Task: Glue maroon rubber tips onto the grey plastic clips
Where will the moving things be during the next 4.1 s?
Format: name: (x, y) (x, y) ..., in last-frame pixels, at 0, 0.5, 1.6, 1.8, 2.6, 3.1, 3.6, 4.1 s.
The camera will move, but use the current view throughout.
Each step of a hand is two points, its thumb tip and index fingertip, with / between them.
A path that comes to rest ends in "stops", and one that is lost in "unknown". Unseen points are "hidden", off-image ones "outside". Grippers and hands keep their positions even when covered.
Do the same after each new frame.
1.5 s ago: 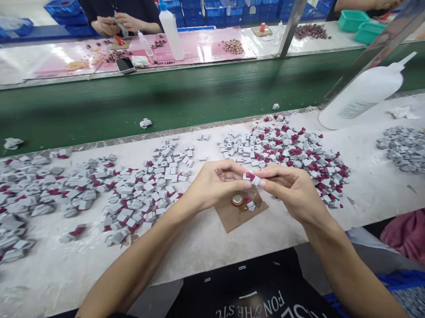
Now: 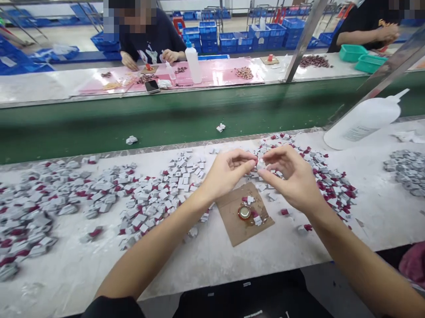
grey clip with maroon tip: (261, 164) (258, 203) (269, 199) (275, 190) (279, 187) (280, 190) (259, 161) (243, 123)
grey clip with maroon tip: hidden (305, 130) (305, 130) (305, 130) (305, 130) (305, 130) (305, 130) (257, 122)
small grey plastic piece: hidden hidden (228, 178) (247, 180) (263, 182) (263, 184) hidden hidden
left hand: (260, 164)/(258, 163) (218, 183)/(217, 178) (232, 183)/(230, 174) (257, 189)/(245, 175) (275, 194)/(264, 181) (275, 197)/(263, 185) (259, 166)/(251, 160) (244, 129)/(242, 124)
right hand: (259, 168)/(263, 162) (260, 205)/(261, 206) (268, 200)/(269, 198) (275, 189)/(277, 188) (274, 189)/(276, 186) (274, 194)/(281, 193) (263, 161)/(265, 158) (256, 125)/(254, 125)

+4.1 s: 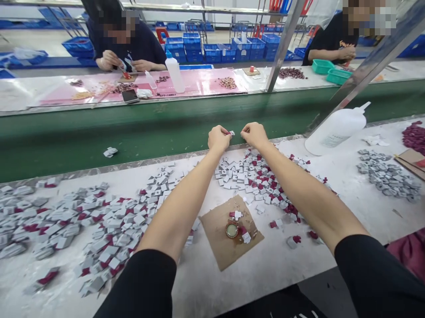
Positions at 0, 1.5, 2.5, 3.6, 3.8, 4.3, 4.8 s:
grey clip with maroon tip: (230, 133) (70, 197) stops
grey clip with maroon tip: (243, 133) (244, 247) (242, 244) (261, 209) (259, 208) (251, 210) (223, 142)
grey clip with maroon tip: hidden (266, 154) (266, 154) (266, 154) (266, 154) (266, 154) (239, 140)
small grey plastic piece: hidden hidden (196, 188) (243, 197) (243, 197) (242, 202) hidden
left hand: (232, 139)/(229, 135) (186, 189)/(183, 185) (193, 192)/(197, 190) (254, 207)/(246, 197) (255, 208)/(245, 197) (255, 214)/(243, 204) (223, 144)/(219, 144)
right hand: (243, 135)/(241, 136) (250, 237)/(248, 236) (248, 236)/(244, 238) (263, 204)/(261, 198) (261, 202)/(260, 198) (250, 207)/(251, 204) (239, 142)/(237, 138)

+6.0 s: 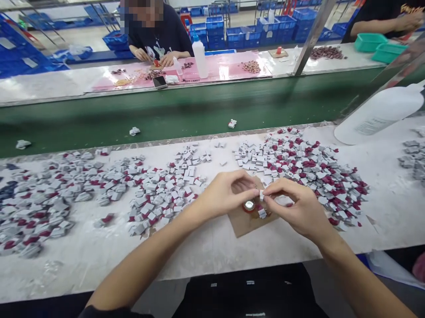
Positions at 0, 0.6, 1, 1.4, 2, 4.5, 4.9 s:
grey clip with maroon tip: (261, 194) (258, 199) (255, 205) (255, 208) (276, 178) (229, 119) (229, 119)
grey clip with maroon tip: hidden hidden hidden hidden (335, 118) (284, 135) (260, 178)
small grey plastic piece: hidden (208, 156) (226, 168) (239, 177) (258, 176) hidden hidden
left hand: (255, 187)/(254, 185) (210, 162)/(208, 160) (232, 175)/(229, 169) (245, 182)/(243, 179) (265, 182)/(261, 175) unknown
right hand: (266, 194)/(263, 197) (264, 203)/(261, 205) (262, 206)/(259, 210) (261, 208)/(257, 211) (281, 180)/(279, 175) (286, 136)/(278, 140) (258, 185)/(259, 177)

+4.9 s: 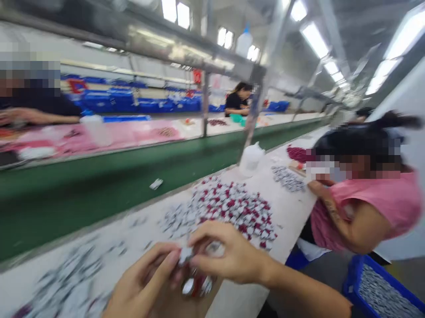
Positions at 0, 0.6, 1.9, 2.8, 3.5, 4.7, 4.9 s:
grey clip with maroon tip: (186, 256) (200, 277) (195, 291) (196, 257) (191, 232) (131, 213) (131, 213)
grey clip with maroon tip: hidden hidden (210, 185) (210, 185) (210, 185) (193, 234) (195, 270)
small grey plastic piece: hidden hidden (165, 269) (191, 253) hidden hidden hidden
right hand: (187, 264)/(188, 252) (211, 274)/(207, 273) (204, 285)/(201, 287) (205, 250)/(205, 244) (198, 228)/(196, 224) (192, 232)/(194, 231) (197, 273)/(195, 266)

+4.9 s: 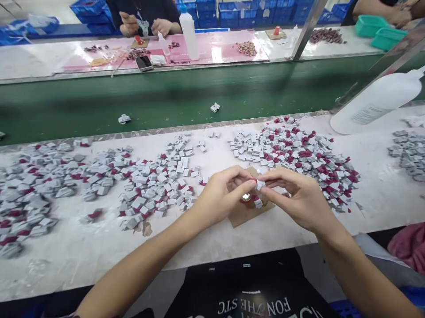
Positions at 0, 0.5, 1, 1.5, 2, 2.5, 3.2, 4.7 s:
grey clip with maroon tip: (260, 185) (261, 197) (256, 199) (258, 198) (255, 196) (273, 173) (256, 197) (266, 176)
small grey plastic piece: hidden hidden hidden (225, 166) (220, 170) (248, 166) (239, 167) (255, 175)
left hand: (261, 181)/(259, 186) (214, 192)/(215, 185) (205, 153)/(210, 148) (223, 169)/(227, 167) (219, 174)/(223, 172) (252, 170)/(243, 164) (247, 172)/(239, 165) (267, 180)/(260, 174)
right hand: (260, 188)/(257, 182) (265, 199)/(263, 195) (259, 198)/(256, 195) (258, 198)/(254, 197) (256, 197)/(252, 197) (272, 175)/(273, 171) (256, 197)/(252, 198) (265, 178)/(264, 174)

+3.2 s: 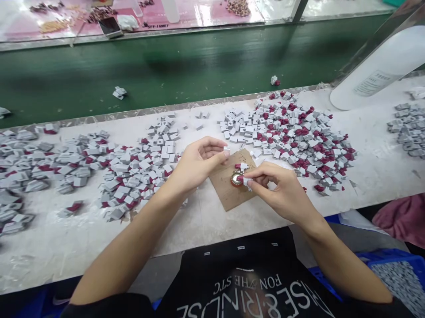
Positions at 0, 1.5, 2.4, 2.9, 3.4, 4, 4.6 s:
grey clip with maroon tip: (244, 180) (252, 155) (208, 79) (169, 61) stops
grey clip with maroon tip: (275, 80) (275, 80) (219, 74) (238, 105) (250, 174) (250, 178) (241, 181)
small grey plastic piece: (226, 149) (243, 157) hidden hidden hidden hidden hidden
left hand: (235, 155)/(227, 148) (256, 161)/(250, 156) (210, 89)/(203, 80) (240, 116)/(244, 112) (200, 132)/(202, 123) (210, 137)/(213, 139) (212, 137)/(212, 143)
right hand: (245, 181)/(242, 182) (254, 159)/(254, 156) (217, 84)/(216, 79) (239, 113)/(244, 110) (254, 174)/(251, 172) (254, 181)/(248, 177) (248, 182)/(238, 183)

